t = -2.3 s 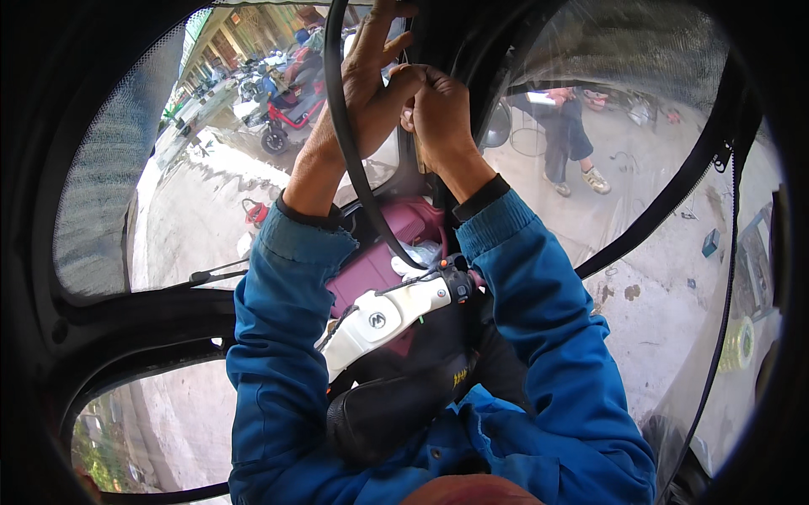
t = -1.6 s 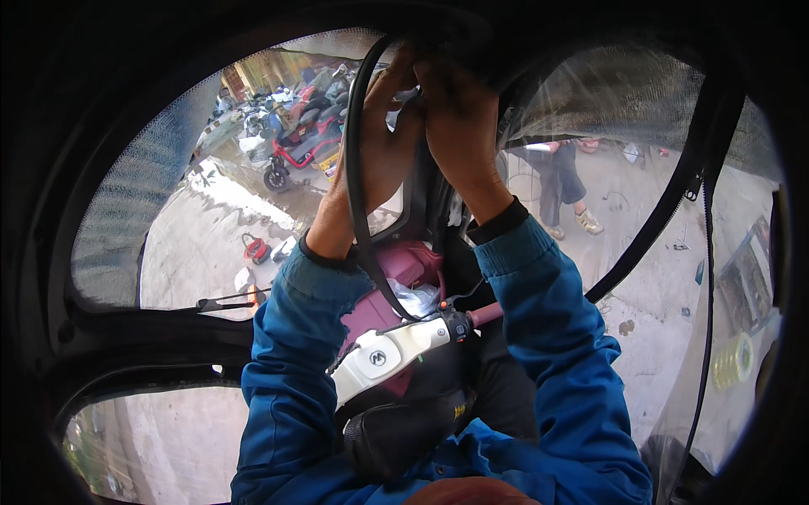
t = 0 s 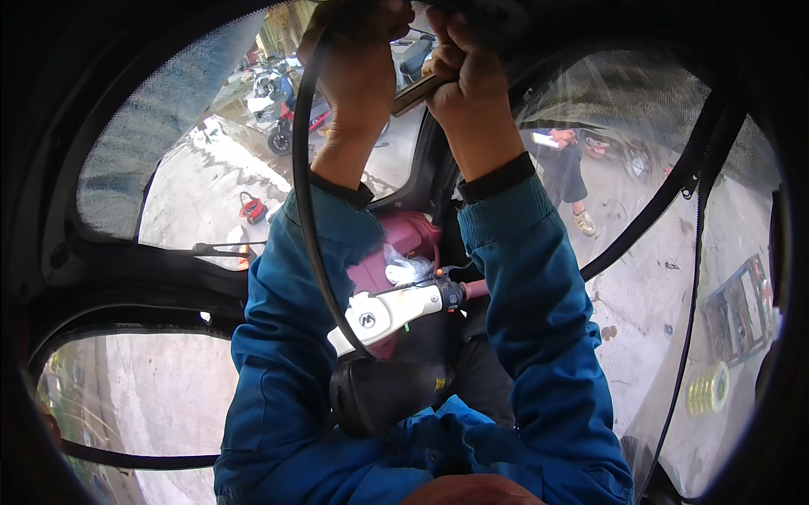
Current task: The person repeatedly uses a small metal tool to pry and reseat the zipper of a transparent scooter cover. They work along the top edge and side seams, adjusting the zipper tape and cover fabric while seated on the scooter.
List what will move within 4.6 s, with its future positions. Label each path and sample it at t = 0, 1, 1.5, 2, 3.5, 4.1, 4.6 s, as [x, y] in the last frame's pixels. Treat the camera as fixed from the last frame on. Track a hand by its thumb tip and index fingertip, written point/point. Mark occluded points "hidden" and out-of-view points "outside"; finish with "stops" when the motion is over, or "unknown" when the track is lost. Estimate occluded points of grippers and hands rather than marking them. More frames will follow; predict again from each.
small brass-colored metal tool: [423, 90] [415, 87] [394, 84] [434, 79] [436, 96] [430, 101] [464, 111]
long black rubber strip: [301, 170] [234, 171] [202, 162] [172, 208] [227, 202] [233, 188] [234, 223]
left hand: [386, 3]/[379, 0] [330, 2]/[340, 4] outside/[339, 1] outside [330, 22]/[336, 4] [336, 28]/outside [334, 38]/outside
right hand: [450, 21]/[446, 21] [449, 13]/[441, 15] outside outside outside/[400, 15] [419, 2]/[408, 22] [443, 14]/[428, 26]

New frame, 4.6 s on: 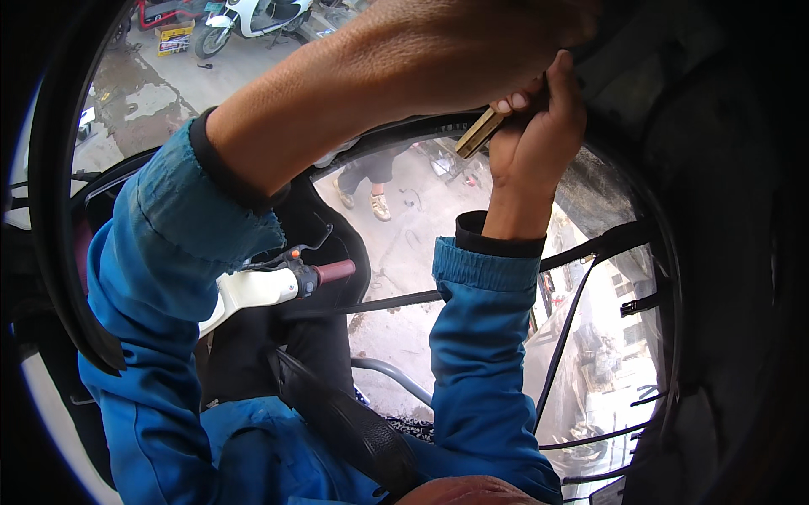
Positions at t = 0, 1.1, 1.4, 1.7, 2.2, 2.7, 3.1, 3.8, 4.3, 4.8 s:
small brass-colored metal tool: [485, 126] [466, 57] [457, 39] [448, 35] [414, 17] outside outside outside outside outside
left hand: [581, 18]/outside outside outside unknown
right hand: [570, 59]/[532, 39] [594, 19]/outside [582, 10]/[566, 3] [579, 3]/outside outside outside outside outside outside outside

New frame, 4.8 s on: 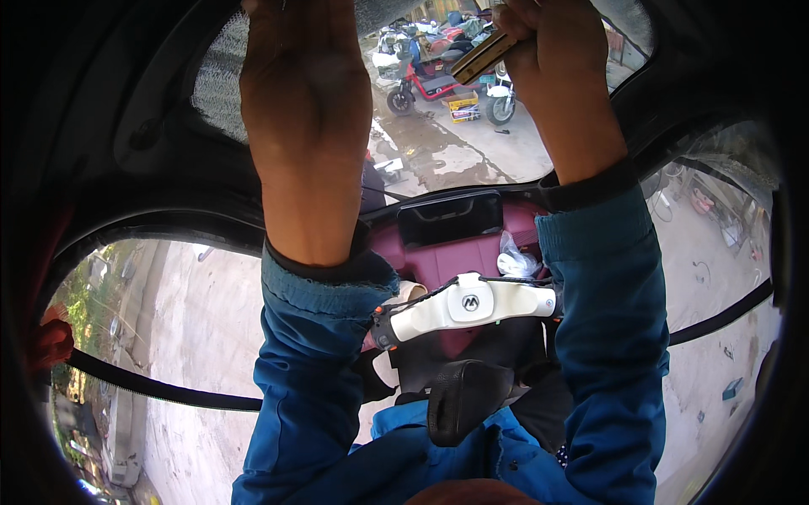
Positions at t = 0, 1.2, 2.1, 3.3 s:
small brass-colored metal tool: [487, 56] [486, 90] [469, 208] [432, 87]
left hand: [254, 5]/outside [210, 45]/[235, 12] [165, 90]/[181, 69] [177, 88]/[200, 58]
right hand: outside [526, 6]/[493, 11] [467, 169]/[432, 173] outside

